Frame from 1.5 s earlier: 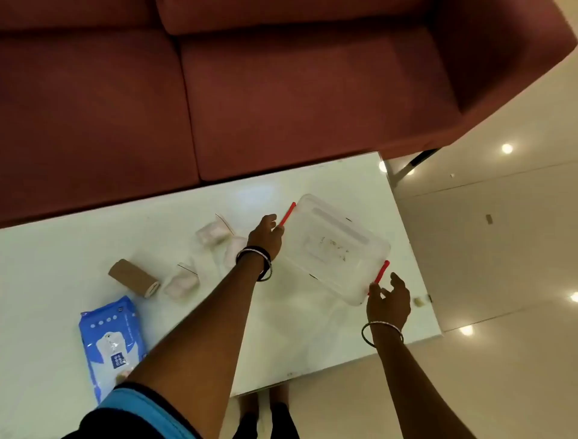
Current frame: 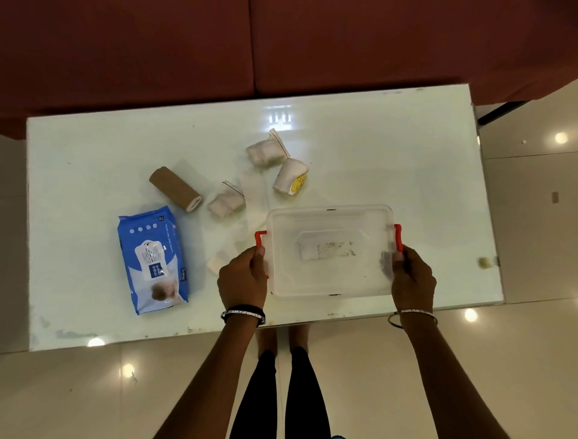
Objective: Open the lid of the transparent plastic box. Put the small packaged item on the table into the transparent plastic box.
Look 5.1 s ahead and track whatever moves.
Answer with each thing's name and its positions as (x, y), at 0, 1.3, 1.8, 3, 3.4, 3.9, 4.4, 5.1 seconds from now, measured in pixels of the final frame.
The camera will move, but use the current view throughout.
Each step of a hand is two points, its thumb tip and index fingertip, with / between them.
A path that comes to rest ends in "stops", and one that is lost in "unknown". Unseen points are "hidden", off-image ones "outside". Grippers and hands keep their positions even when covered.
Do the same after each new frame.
transparent plastic lid: (331, 250) (326, 251) (329, 250) (477, 149) (415, 170) (411, 173) stops
white roll with yellow label: (291, 177) (291, 177) (291, 177) (291, 177) (291, 177) (291, 177) (291, 177) (303, 167)
left hand: (257, 247)/(262, 249) (259, 255)/(269, 260) (264, 250)/(272, 256) (258, 252)/(269, 249) (257, 253)/(269, 249) (258, 253)/(268, 248) (228, 210)/(236, 210) (272, 154)/(257, 137)
right hand: (401, 253)/(394, 247) (259, 260)/(261, 237) (256, 278)/(265, 232) (503, 188)/(530, 173) (433, 220)/(436, 215) (444, 235)/(425, 229) (343, 171)/(346, 168) (289, 170)/(317, 163)

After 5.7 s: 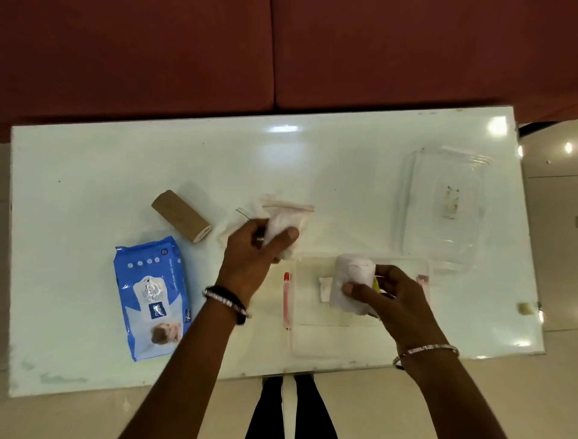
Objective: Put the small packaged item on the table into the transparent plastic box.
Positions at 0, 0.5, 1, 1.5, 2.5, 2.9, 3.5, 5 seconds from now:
white roll with yellow label: (354, 283) (313, 273) (317, 277) (311, 281) stops
small zip bag with red strip: (285, 226) (280, 280) (288, 289) (338, 315) (339, 279) stops
small zip bag with dark strip: (237, 226) (237, 226) (237, 226) (237, 226) (237, 226) (237, 226) (223, 254) (157, 314)
brown bandage roll: (182, 215) (182, 215) (182, 215) (182, 215) (182, 215) (182, 215) (182, 215) (204, 215)
left hand: (297, 229)/(284, 226) (286, 284)/(279, 276) (296, 296)/(280, 286) (345, 323)/(331, 304) (245, 276)/(246, 266) (239, 230)/(215, 218) (226, 247)/(213, 250) (165, 315)/(156, 307)
right hand: (344, 290)/(359, 270) (300, 280)/(324, 271) (315, 287)/(338, 274) (342, 328)/(333, 307) (363, 275)/(369, 274) (339, 261)/(338, 258) (279, 283)/(277, 279) (214, 244)/(227, 215)

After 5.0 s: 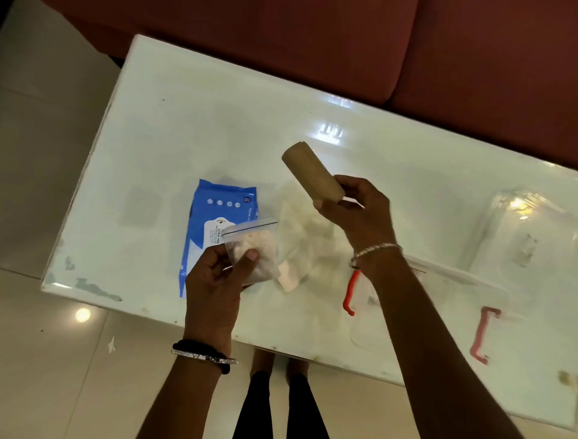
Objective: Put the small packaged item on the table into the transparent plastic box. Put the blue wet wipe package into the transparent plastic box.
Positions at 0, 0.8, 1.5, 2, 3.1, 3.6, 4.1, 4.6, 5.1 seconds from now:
small zip bag with dark strip: (252, 251) (329, 273) (400, 317) (444, 303) (438, 296) stops
brown bandage roll: (312, 174) (390, 325) (392, 327) stops
white gauze bandage: (294, 253) (294, 253) (294, 253) (294, 253) (322, 252) (317, 278) (354, 286) (496, 288) (526, 324)
left hand: (252, 255)/(247, 245) (333, 277)/(324, 266) (413, 324)/(393, 301) (379, 298)/(379, 287) (298, 266)/(282, 269) (309, 280)/(302, 267) (320, 267)/(308, 234) (439, 289)/(429, 230) (482, 288)/(439, 250)
right hand: (317, 205)/(334, 182) (409, 339)/(413, 315) (431, 325)/(411, 317) (460, 306)/(455, 309) (344, 287)/(339, 279) (318, 288)/(323, 274) (352, 290)/(350, 266) (461, 284)/(464, 233) (476, 303)/(479, 255)

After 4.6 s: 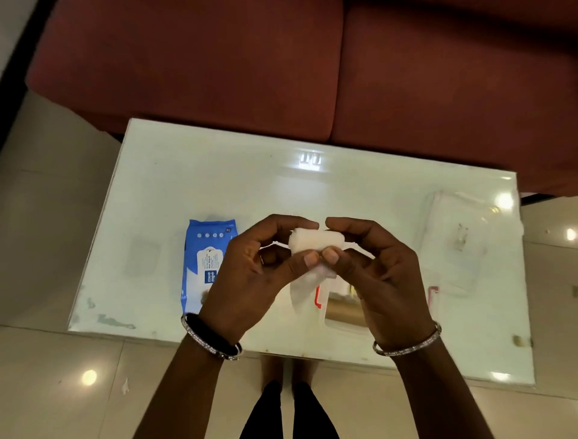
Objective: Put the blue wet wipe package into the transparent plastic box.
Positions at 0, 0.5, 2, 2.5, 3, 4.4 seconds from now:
white gauze bandage: (315, 243) (342, 261) (321, 288) (314, 286) (314, 285) (331, 294)
left hand: (315, 255)/(313, 226) (329, 249)/(328, 237) (311, 277)/(314, 270) (310, 287)/(310, 270) (312, 292)/(312, 274) (319, 283)/(320, 286)
right hand: (329, 252)/(332, 224) (346, 263)/(348, 236) (328, 292)/(325, 267) (324, 280)/(317, 274) (327, 287)/(322, 271) (335, 306)/(332, 285)

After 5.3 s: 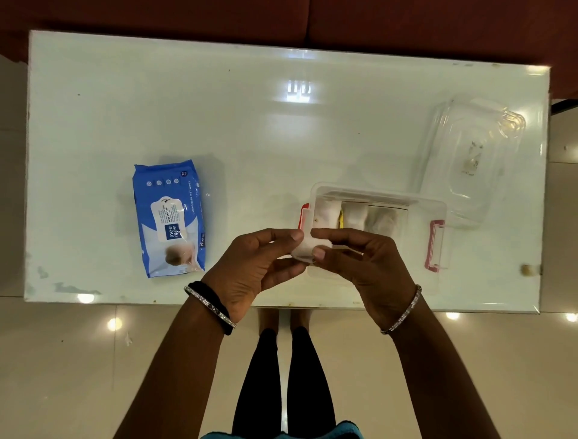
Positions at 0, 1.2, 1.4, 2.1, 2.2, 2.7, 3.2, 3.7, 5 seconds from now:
white gauze bandage: (310, 249) (376, 256) (370, 253) hidden hidden hidden hidden hidden hidden
blue wet wipe package: (169, 218) (169, 218) (169, 218) (169, 218) (169, 218) (167, 219) (174, 237) (206, 242) (370, 233)
left hand: (298, 237)/(304, 234) (313, 261)/(323, 234) (314, 262)/(323, 234) (211, 251)/(210, 241) (189, 257)/(186, 250) (176, 267)/(178, 270) (142, 273)/(151, 269) (128, 249)/(151, 258) (347, 231)/(341, 220)
right hand: (320, 254)/(316, 234) (372, 255)/(384, 256) (361, 258)/(372, 256) (292, 219)/(288, 221) (246, 201)/(247, 208) (159, 165)/(171, 159) (207, 198)/(210, 207) (271, 223)/(266, 233) (419, 237)/(426, 237)

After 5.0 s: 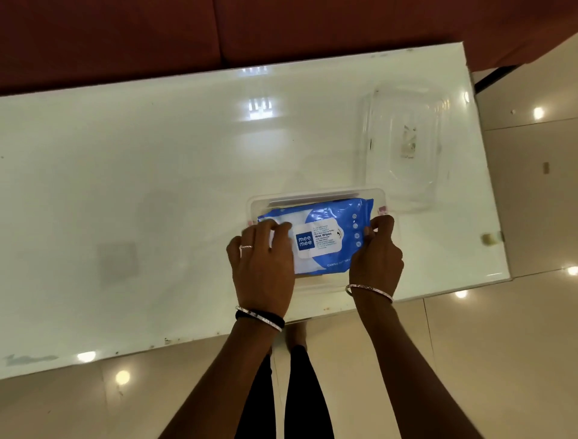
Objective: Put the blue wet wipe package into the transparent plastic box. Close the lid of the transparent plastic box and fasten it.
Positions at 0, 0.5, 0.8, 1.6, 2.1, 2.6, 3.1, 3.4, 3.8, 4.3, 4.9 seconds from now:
transparent plastic lid: (405, 145) (405, 145) (405, 145) (405, 145) (396, 151) (398, 140) (367, 133) (322, 201) (330, 242) (326, 240) (326, 240)
left hand: (288, 241)/(283, 230) (307, 251)/(295, 208) (310, 255)/(295, 209) (354, 143)/(355, 147) (376, 146)/(370, 134) (373, 130)/(366, 111) (280, 54)/(315, 87) (255, 165)/(267, 163) (269, 228)/(268, 212) (270, 235)/(241, 224) (263, 234)/(242, 230)
right hand: (367, 231)/(375, 228) (333, 266)/(348, 226) (326, 262)/(340, 210) (437, 190)/(434, 184) (440, 191)/(440, 186) (436, 175)/(456, 160) (439, 168)/(444, 142) (405, 216)/(393, 218) (407, 300)/(400, 245) (392, 252)/(408, 233) (390, 253)/(402, 235)

